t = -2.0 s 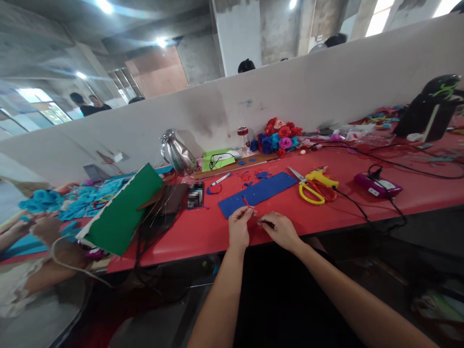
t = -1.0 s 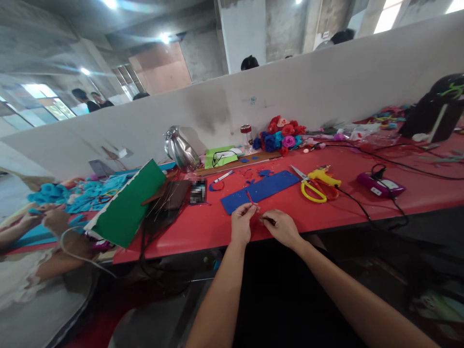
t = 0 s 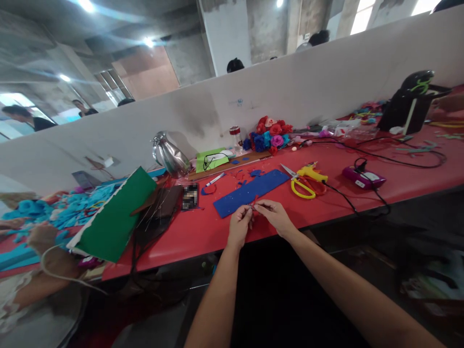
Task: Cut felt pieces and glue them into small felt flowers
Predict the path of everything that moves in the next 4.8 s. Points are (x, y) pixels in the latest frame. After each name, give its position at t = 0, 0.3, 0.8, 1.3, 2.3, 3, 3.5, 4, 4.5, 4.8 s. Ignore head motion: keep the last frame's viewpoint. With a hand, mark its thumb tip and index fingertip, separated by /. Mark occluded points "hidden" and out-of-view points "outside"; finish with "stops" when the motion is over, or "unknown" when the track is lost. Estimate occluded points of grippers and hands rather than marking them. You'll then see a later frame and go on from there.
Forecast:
yellow hot glue gun: (311, 173) (311, 173) (311, 173) (311, 173) (311, 173) (309, 171) (308, 170) (307, 177) (286, 203) (284, 203)
left hand: (253, 208)/(254, 212) (254, 208)/(252, 208) (255, 209)/(254, 208) (256, 210)/(256, 208) (249, 206)/(249, 203) (251, 207)/(251, 204) (252, 208)/(253, 205) stops
right hand: (254, 206)/(252, 208) (256, 206)/(255, 207) (257, 205)/(257, 208) (255, 204)/(257, 207) (284, 189)/(281, 187) unknown

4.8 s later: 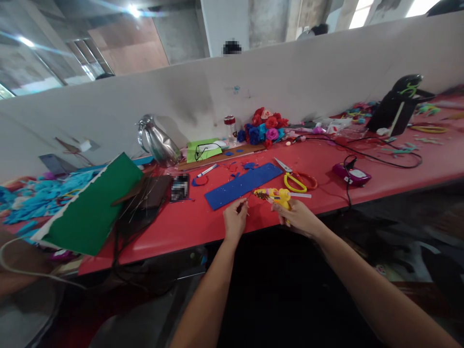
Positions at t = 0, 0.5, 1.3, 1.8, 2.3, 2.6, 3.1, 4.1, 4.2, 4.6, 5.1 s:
yellow hot glue gun: (279, 196) (279, 197) (277, 198) (277, 198) (299, 164) (298, 166) (302, 170) stops
thin wire stem with red tip: (247, 199) (248, 199) (248, 199) (249, 199) (247, 200) (245, 196) (243, 191) (231, 191) (232, 191) (221, 168) (211, 164)
left hand: (247, 203)/(248, 199) (247, 204)/(248, 199) (246, 204)/(249, 199) (247, 204)/(249, 199) (246, 203)/(248, 199) (244, 202)/(246, 200) (240, 199)/(242, 202) (234, 198)/(232, 200) (235, 198)/(233, 200) (225, 170)/(224, 172) (213, 166)/(213, 170)
right hand: (270, 204)/(278, 213) (268, 205)/(280, 217) (268, 207)/(281, 222) (268, 207)/(282, 224) (293, 172)/(301, 170) (298, 169)/(303, 167) (250, 204)/(246, 206) (248, 202)/(245, 204) (248, 198)/(245, 201) (253, 172)/(250, 173) (233, 171)/(233, 172)

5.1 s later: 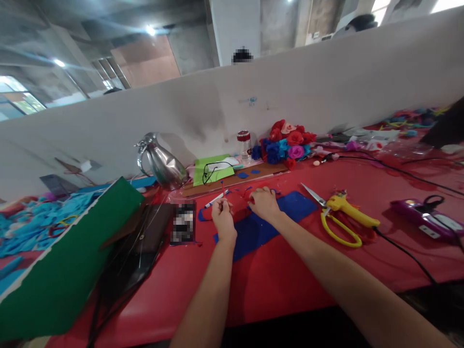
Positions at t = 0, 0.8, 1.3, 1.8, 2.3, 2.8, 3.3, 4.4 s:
thin wire stem with red tip: (223, 195) (231, 200) (234, 195) (236, 191) (240, 202) (242, 202) (233, 200) (240, 200)
red felt petal: (207, 214) (207, 214) (220, 214) (236, 214) (254, 215) (257, 212) (257, 207) (257, 208)
left hand: (226, 199)/(226, 203) (235, 200)/(236, 202) unknown
right hand: (250, 201)/(250, 201) (235, 208)/(235, 211) unknown

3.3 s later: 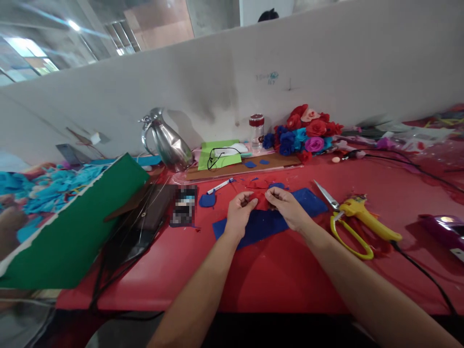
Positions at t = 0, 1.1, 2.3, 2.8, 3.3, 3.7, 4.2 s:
thin wire stem with red tip: (236, 190) (243, 191) (257, 190) (260, 192) (251, 189) (247, 188) (253, 190)
red felt petal: (260, 201) (261, 202) (270, 192) (270, 193) (261, 203) (257, 202) (262, 208)
left hand: (260, 200)/(255, 195) (256, 202)/(257, 193) (261, 197)/(262, 204) (265, 201)/(266, 204) (263, 198)/(259, 198) (259, 200)/(256, 197) (264, 202)/(261, 201)
right hand: (263, 192)/(267, 200) (264, 193)/(265, 197) (273, 187)/(274, 192) (272, 187)/(273, 193) (262, 200)/(263, 202) (262, 204)/(261, 202) (269, 208)/(266, 209)

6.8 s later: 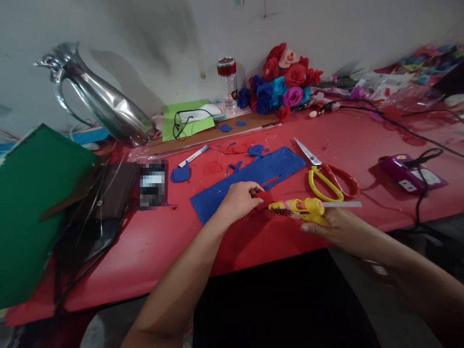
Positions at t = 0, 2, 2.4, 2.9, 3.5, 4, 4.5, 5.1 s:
yellow hot glue gun: (304, 210) (337, 156) stops
thin wire stem with red tip: (269, 183) (246, 169) (253, 132) (259, 137) (258, 137) (257, 138) (259, 140) (258, 141)
red felt petal: (264, 200) (255, 183) (270, 134) (269, 134) (268, 136) stops
left hand: (262, 202)/(265, 195) (253, 183)/(250, 181) (258, 139)/(259, 149) (262, 144)/(260, 153) (260, 144)/(256, 146) stops
right hand: (295, 225)/(279, 209) (257, 176)/(253, 182) (276, 131)/(277, 134) (275, 130)/(277, 133) (272, 133)/(275, 135) stops

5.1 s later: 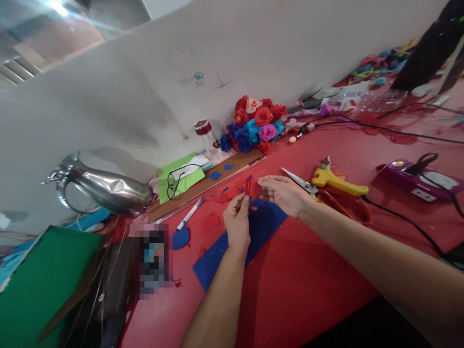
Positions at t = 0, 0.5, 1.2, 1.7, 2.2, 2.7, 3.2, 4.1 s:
thin wire stem with red tip: (247, 189) (249, 190) (250, 195) (253, 200) (256, 200) (252, 197) stops
red felt petal: (254, 186) (254, 187) (253, 189) (255, 193) (258, 194) (254, 190) stops
left hand: (249, 195)/(249, 194) (251, 198)/(251, 195) (242, 194)/(248, 196) (256, 202)/(255, 204) (260, 203)/(257, 206) (255, 198)/(252, 202) (256, 198)/(253, 202) (255, 199)/(255, 199)
right hand: (256, 182)/(260, 183) (253, 187)/(257, 187) (255, 189)/(258, 195) (256, 194)/(258, 199) (258, 196)/(260, 200) (255, 191)/(259, 194) (256, 194)/(263, 197) (255, 194)/(256, 199)

